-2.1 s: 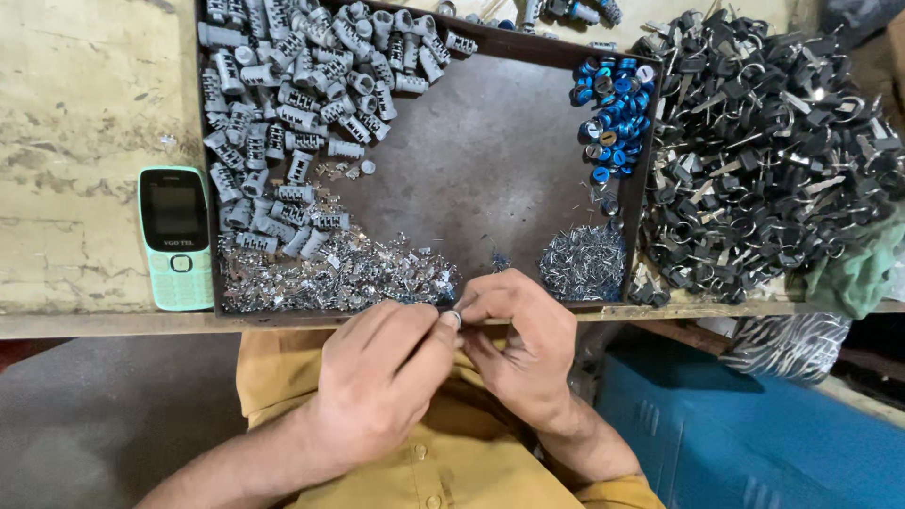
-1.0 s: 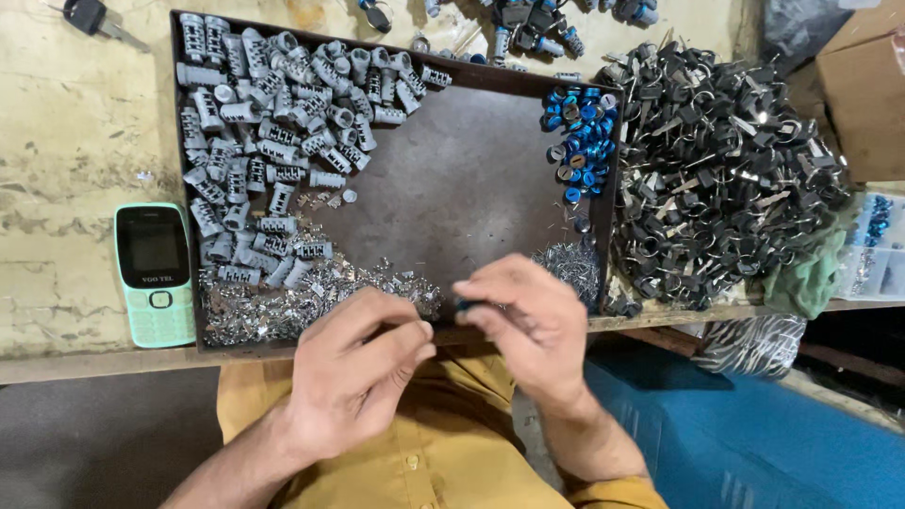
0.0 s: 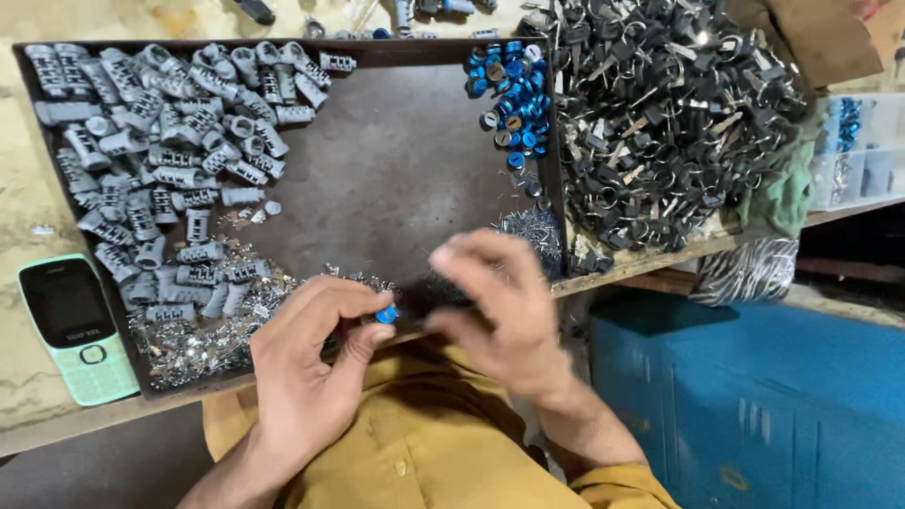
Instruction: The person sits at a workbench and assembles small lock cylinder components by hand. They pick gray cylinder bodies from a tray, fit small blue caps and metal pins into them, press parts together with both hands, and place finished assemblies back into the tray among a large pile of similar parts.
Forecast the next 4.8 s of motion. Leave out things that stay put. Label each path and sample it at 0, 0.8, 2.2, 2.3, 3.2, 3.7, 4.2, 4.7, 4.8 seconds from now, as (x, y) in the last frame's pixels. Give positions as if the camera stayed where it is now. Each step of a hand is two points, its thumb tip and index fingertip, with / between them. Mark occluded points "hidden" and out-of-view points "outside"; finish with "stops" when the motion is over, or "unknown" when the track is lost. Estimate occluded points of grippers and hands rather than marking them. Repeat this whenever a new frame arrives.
gray lock cylinder body: hidden hidden hidden (375, 349) (358, 251) (348, 198) stops
blue lock cap: (386, 314) (406, 312) (381, 339) (396, 349) hidden hidden hidden (364, 178) (364, 178)
black-headed keys on a ring: hidden (497, 289) (411, 333) (453, 311) (422, 367) (385, 166) (391, 151) stops
left hand: (388, 323)/(379, 305) (405, 323)/(407, 299) (369, 341)/(378, 325) (370, 340)/(394, 332) (393, 379)/(392, 349) (271, 317)/(250, 310) (276, 325)/(248, 319) (286, 327)/(255, 319) (287, 327)/(257, 320)
right hand: (462, 300)/(466, 264) (518, 293)/(518, 259) (407, 359)/(393, 314) (384, 377)/(386, 325) (399, 371)/(370, 311) (344, 214)/(320, 186) (302, 137)/(297, 124) outside (328, 90)/(315, 78)

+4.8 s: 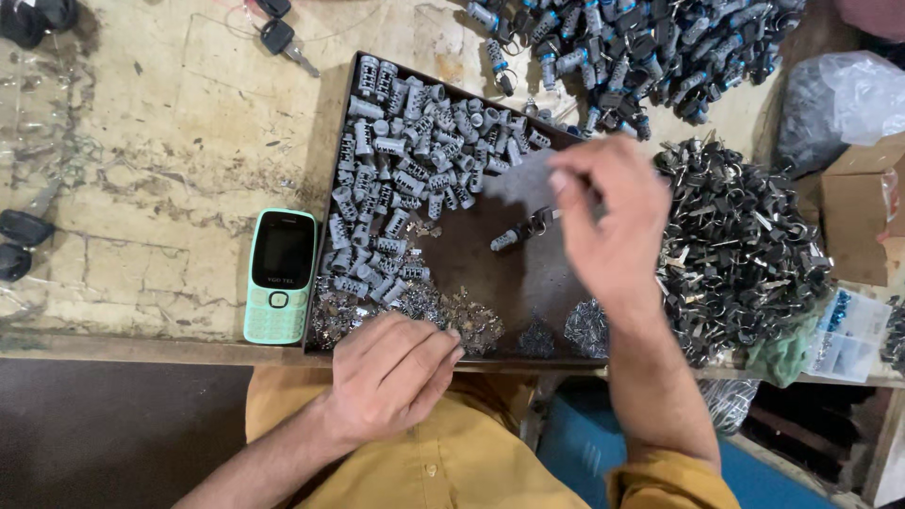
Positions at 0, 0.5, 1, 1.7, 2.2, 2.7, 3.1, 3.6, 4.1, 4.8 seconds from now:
small gray disc: (436, 232) (434, 235) (451, 293) (445, 325) (475, 393) hidden hidden hidden (508, 372) (510, 374)
left hand: (454, 346)/(449, 335) (446, 353)/(441, 346) (439, 350)/(435, 340) (452, 346)/(451, 332) (484, 398)/(482, 394) (478, 367)/(473, 367) (498, 365)/(490, 365) (498, 374)/(491, 374) (519, 379)/(510, 385) (518, 381)/(509, 388)
right hand: (554, 179)/(553, 169) (456, 268)/(449, 242) (464, 309)/(472, 299) (477, 341)/(479, 330) (499, 404)/(520, 393) (562, 293)/(567, 287) (568, 300)/(578, 291) (574, 312)/(581, 308) (538, 384)/(545, 377) (535, 381)/(539, 372)

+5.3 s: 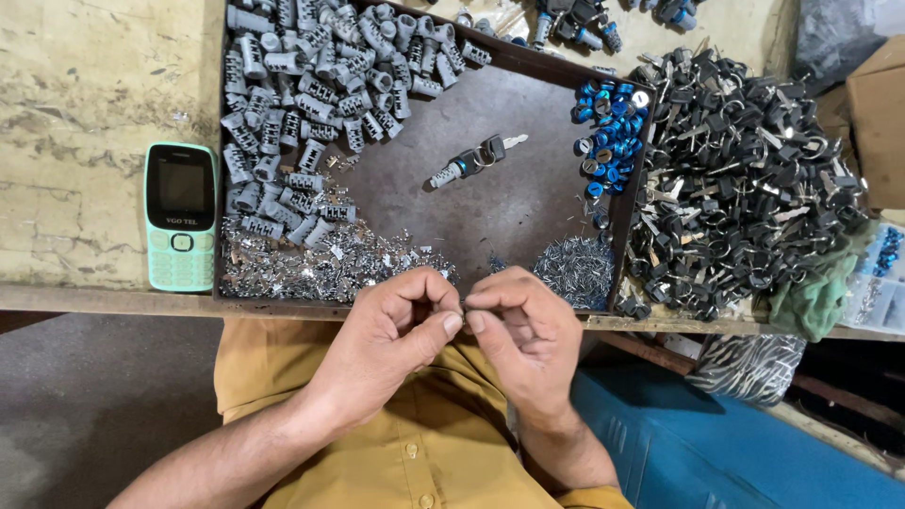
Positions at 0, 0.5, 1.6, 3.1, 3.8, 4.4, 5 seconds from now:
small gray disc: (464, 320) (471, 326) (474, 320) (470, 317) (470, 329) (421, 314) hidden
left hand: (457, 320)/(449, 326) (467, 322)/(466, 328) (467, 327)/(462, 323) (459, 316)/(459, 319) (461, 328)/(454, 329) (414, 316)/(405, 322) (389, 306)/(378, 310)
right hand: (479, 313)/(480, 297) (591, 291)/(598, 278) (483, 324)/(495, 314) (475, 327)/(488, 318) (474, 336)/(490, 324) (406, 176)/(400, 138) (370, 106)/(367, 80)

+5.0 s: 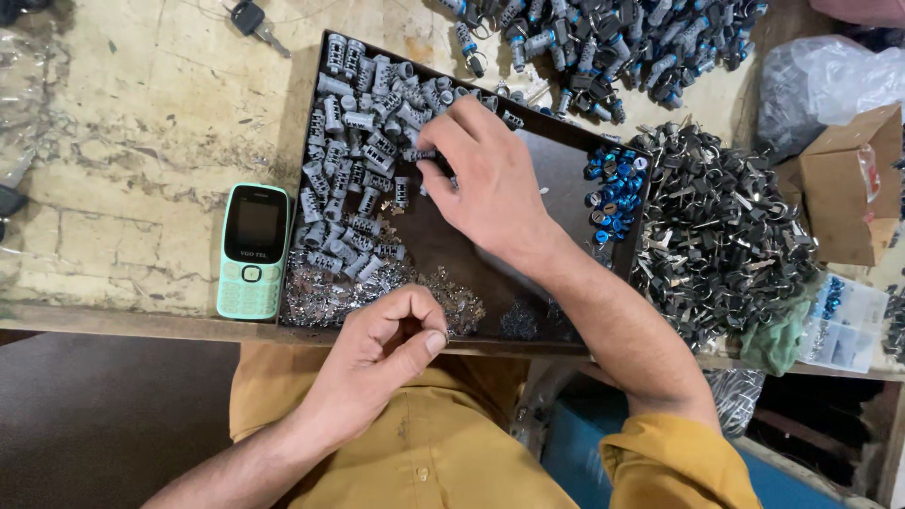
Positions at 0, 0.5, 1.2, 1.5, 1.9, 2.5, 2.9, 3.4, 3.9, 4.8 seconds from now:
gray lock cylinder body: hidden hidden (486, 207) (473, 324) (492, 349) (497, 361) (500, 363) (500, 371) (500, 351) hidden
left hand: (440, 342)/(429, 345) (436, 341)/(432, 341) (430, 338)/(423, 341) (456, 349)/(448, 352) (476, 361)/(466, 364) (487, 363)/(474, 363) (490, 365)/(478, 366) (491, 376)/(469, 373) (490, 365)/(492, 354) (463, 333)/(469, 320)
right hand: (429, 166)/(434, 146) (435, 207)/(429, 171) (492, 222)/(489, 200) (474, 342)/(483, 316) (494, 354)/(499, 329) (496, 359)/(512, 345) (501, 359)/(516, 346) (511, 363)/(523, 361) (503, 355)/(523, 351) (617, 206)/(623, 196)

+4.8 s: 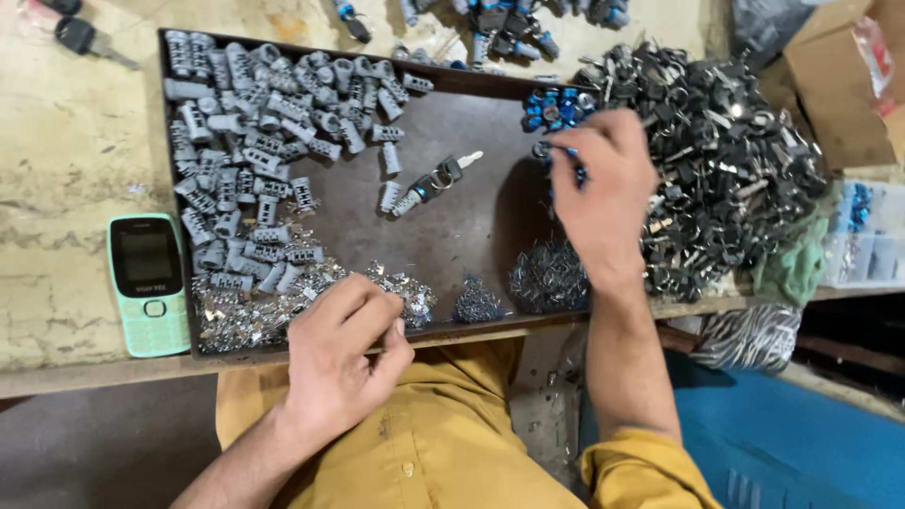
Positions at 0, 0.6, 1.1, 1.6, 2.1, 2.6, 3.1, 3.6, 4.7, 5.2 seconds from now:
gray lock cylinder body: (406, 204) (406, 204) (406, 204) (410, 188) (420, 303) hidden hidden hidden hidden hidden
black-headed keys on a ring: (448, 173) (448, 173) (448, 173) (450, 179) (426, 349) (430, 355) hidden hidden hidden hidden
blue lock cap: (574, 158) (446, 325) (414, 316) (383, 307) (391, 318) (415, 340) hidden hidden hidden hidden
gray lock cylinder body: (390, 197) (390, 197) (390, 197) (379, 190) (422, 255) stops
left hand: (397, 326)/(396, 312) (438, 340)/(430, 331) (433, 344)/(441, 322) (381, 311)/(390, 297) (391, 323)/(400, 300) (408, 354)/(411, 316) (313, 297)/(303, 290) (309, 299)/(302, 292) (426, 381)/(426, 367) (405, 346)/(398, 339)
right hand: (557, 152)/(558, 139) (452, 337)/(449, 313) (420, 362)/(433, 320) (449, 198)/(445, 164) (437, 338)/(420, 324) (434, 340)/(436, 288) (506, 231)/(514, 199) (414, 254)/(378, 243) (436, 371)/(450, 372) (491, 286)/(482, 267)

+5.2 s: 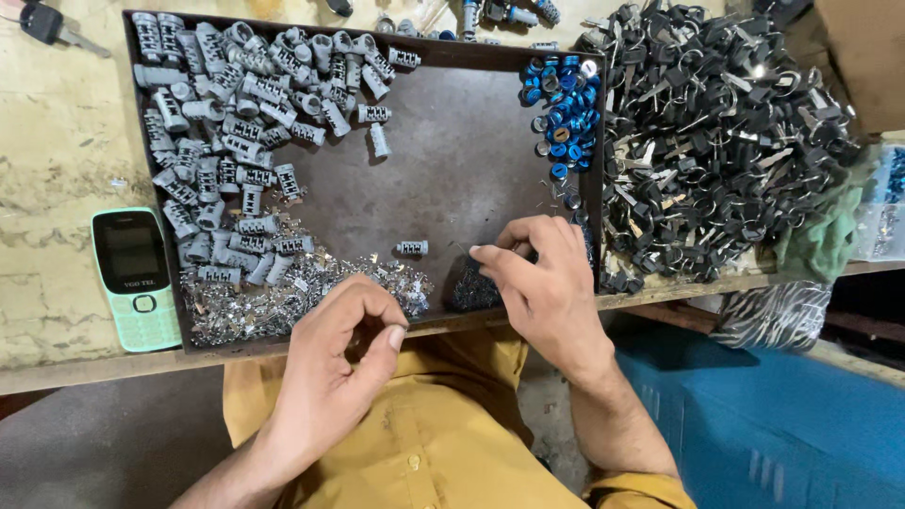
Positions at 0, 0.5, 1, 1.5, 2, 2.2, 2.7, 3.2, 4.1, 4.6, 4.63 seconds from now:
left hand: (397, 336)/(390, 328) (382, 327)/(373, 328) (381, 330)/(371, 330) (382, 330)/(376, 331) (412, 334)/(400, 333) (438, 335)/(433, 339) (443, 333)/(437, 339) (441, 331)/(436, 337) (408, 326)/(408, 326) stops
right hand: (489, 271)/(477, 252) (523, 230)/(518, 219) (528, 225)/(530, 214) (528, 230)/(532, 221) (572, 255)/(574, 250) (518, 307)/(520, 303) (448, 330)/(462, 323) (460, 328)/(464, 319) (569, 269)/(574, 255) (581, 262)/(584, 250) (581, 263)/(584, 251)

